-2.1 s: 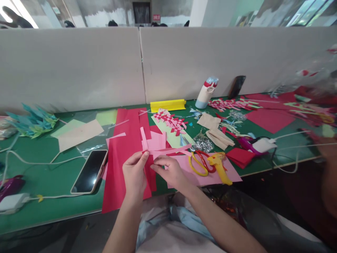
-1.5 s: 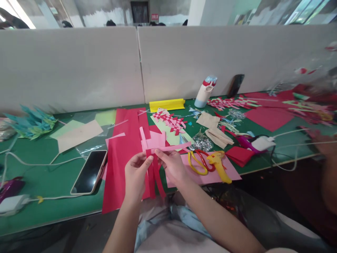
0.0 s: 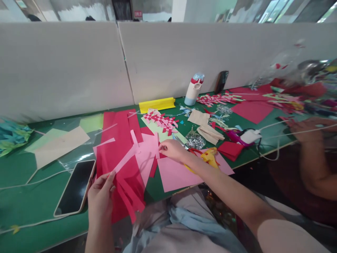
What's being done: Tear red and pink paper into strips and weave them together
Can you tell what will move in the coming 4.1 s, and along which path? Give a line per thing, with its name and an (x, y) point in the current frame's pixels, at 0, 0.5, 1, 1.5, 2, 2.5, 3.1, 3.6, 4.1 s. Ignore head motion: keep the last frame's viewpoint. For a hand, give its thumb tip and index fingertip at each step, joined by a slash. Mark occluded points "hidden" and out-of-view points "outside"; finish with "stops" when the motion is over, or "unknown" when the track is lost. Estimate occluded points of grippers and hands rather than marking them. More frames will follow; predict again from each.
woven pink and red paper strips: (120, 169) (121, 171) (116, 173) (120, 174) (117, 175) (118, 175) (121, 177) (122, 180) (123, 181)
folded red paper strip: (154, 167) (153, 169) (150, 160) (159, 193) (153, 181) (152, 180) (158, 171) stops
folded pink paper strip: (157, 145) (157, 145) (160, 138) (163, 141) stops
left hand: (115, 172)/(113, 174) (116, 175)/(113, 176) (111, 177)/(108, 179) (113, 178)/(110, 179) (112, 179)/(108, 180) (114, 179)/(111, 181) (112, 182)/(110, 181) (115, 186)/(112, 183) (116, 187)/(113, 184)
right hand: (161, 152)/(158, 152) (156, 170)/(151, 172) (151, 157)/(150, 162) (163, 185)/(156, 191) (143, 172)/(147, 168) (144, 169)/(147, 170) (154, 158)/(156, 157) (155, 158)/(157, 158) (157, 156)/(157, 157)

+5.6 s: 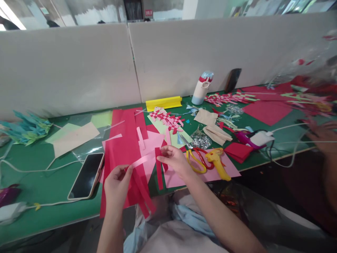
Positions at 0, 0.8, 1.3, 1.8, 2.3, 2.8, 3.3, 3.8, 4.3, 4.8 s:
woven pink and red paper strips: (137, 167) (141, 170) (148, 175) (148, 172) (148, 173) (148, 174) (148, 174) (148, 173) (142, 174) (142, 175)
folded red paper strip: (159, 168) (162, 169) (163, 169) (163, 170) (167, 167) (165, 169) (160, 169) (159, 171) (161, 152) (160, 152)
left hand: (133, 167)/(130, 167) (135, 171)/(133, 170) (151, 157)/(152, 157) (151, 158)/(153, 160) (153, 159)/(154, 161) (152, 158)/(152, 161) (151, 160)/(152, 161) (148, 156)/(150, 156) (139, 164)/(140, 167) (132, 171)/(131, 170)
right hand: (157, 158)/(161, 151) (157, 158)/(159, 156) (156, 159)/(159, 158) (158, 157)/(160, 159) (156, 158)/(158, 157) (154, 160)/(155, 159) (154, 156)/(156, 157) (154, 156)/(157, 158) (156, 156)/(158, 157) (159, 156)/(160, 154)

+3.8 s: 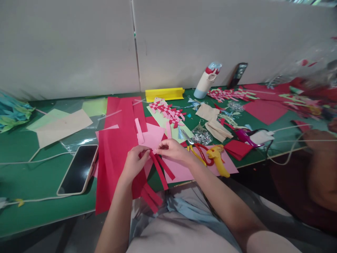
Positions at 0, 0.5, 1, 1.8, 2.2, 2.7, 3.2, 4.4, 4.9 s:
woven pink and red paper strips: (147, 169) (141, 169) (141, 169) (141, 180) (139, 177) (136, 177) (137, 170) (138, 167) (139, 165)
folded red paper strip: (160, 167) (163, 147) (161, 147) (149, 190) (146, 189) (145, 191) (143, 187) (145, 182) (145, 179)
left hand: (148, 150)/(150, 150) (138, 158)/(139, 162) (130, 165)/(129, 164) (132, 176)/(131, 173) (132, 172)/(128, 167) (131, 168)/(125, 163) (136, 168)/(136, 172) (132, 164)/(138, 168) (136, 165)/(139, 169)
right hand: (155, 151)/(157, 153) (156, 151)/(159, 152) (159, 151)/(161, 149) (139, 173)/(136, 165) (139, 167)/(135, 166) (135, 166)/(131, 166) (136, 160)/(134, 160) (136, 159)/(135, 158) (135, 156)/(135, 157)

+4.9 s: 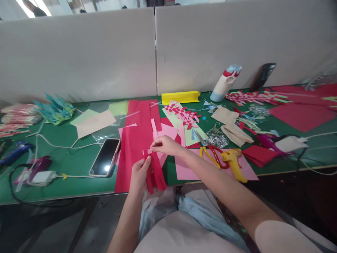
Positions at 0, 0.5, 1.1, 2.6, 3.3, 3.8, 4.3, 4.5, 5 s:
woven pink and red paper strips: (153, 160) (150, 152) stops
folded red paper strip: (159, 169) (158, 162) (155, 156) (155, 156) (155, 156) (155, 156) (155, 156) (155, 156) hidden
folded pink paper strip: (182, 134) (182, 134) (185, 131) (162, 170) (150, 191) (154, 188) (157, 189) (155, 189) (167, 182)
left hand: (151, 156)/(154, 161) (153, 163)/(153, 168) (155, 153)/(153, 163) (156, 173)/(152, 165) (145, 190)/(145, 185) (144, 191)/(144, 192) (142, 192)/(144, 194) (142, 193)/(144, 195) (147, 182)/(148, 185)
right hand: (151, 150)/(150, 150) (150, 143)/(150, 144) (179, 124)/(178, 126) (170, 174)/(170, 173) (163, 189)/(163, 189) (160, 181)/(164, 188) (153, 183)/(153, 177) (151, 177)/(151, 177) (150, 166)/(150, 167)

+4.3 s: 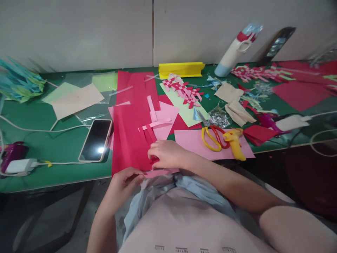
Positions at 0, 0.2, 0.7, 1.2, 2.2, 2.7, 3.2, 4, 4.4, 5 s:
folded pink paper strip: (160, 173) (158, 174) (175, 168) (157, 152) (157, 157) (153, 152) (153, 152) (155, 151) stops
left hand: (142, 176)/(144, 177) (142, 178)/(144, 179) (148, 167)/(149, 169) (145, 155)/(145, 156) (143, 156)/(145, 157) (143, 150)/(145, 149) (150, 155)/(148, 151) (149, 156)/(150, 152) (152, 155)/(150, 150) (148, 150)/(143, 144)
right hand: (153, 167)/(152, 160) (151, 160)/(151, 160) (150, 150)/(149, 151) (151, 147)/(150, 148) (151, 150)/(157, 156) (157, 147)/(163, 149) (157, 149)/(161, 149) (157, 148)/(162, 149) (158, 143)/(161, 145) (161, 136)/(159, 137)

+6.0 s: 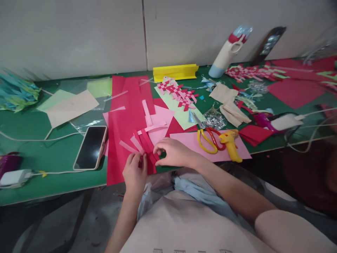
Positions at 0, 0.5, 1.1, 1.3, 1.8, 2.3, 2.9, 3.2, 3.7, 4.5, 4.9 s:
folded red paper strip: (150, 144) (148, 142) (146, 139) (150, 144) (150, 144) (150, 144) (150, 144) (150, 144) (150, 144) (156, 143) (155, 140)
folded pink paper strip: (138, 148) (138, 150) (143, 154) (140, 154) (144, 155) (144, 155) (145, 154) (145, 154) (150, 154) (147, 153) (150, 153)
left hand: (144, 155)/(144, 157) (146, 157)/(145, 156) (148, 157)/(146, 153) (145, 158)/(144, 153) (147, 157)/(145, 152) (149, 157)/(146, 152) stops
right hand: (157, 164)/(156, 155) (152, 143)/(153, 144) (151, 147)/(151, 147) (153, 155)/(152, 155) (162, 157)/(161, 152) (158, 166)/(157, 155) (159, 159)/(158, 158) (160, 158)/(158, 157) (161, 155)/(159, 154) (165, 143)/(164, 143) (167, 132)/(167, 132)

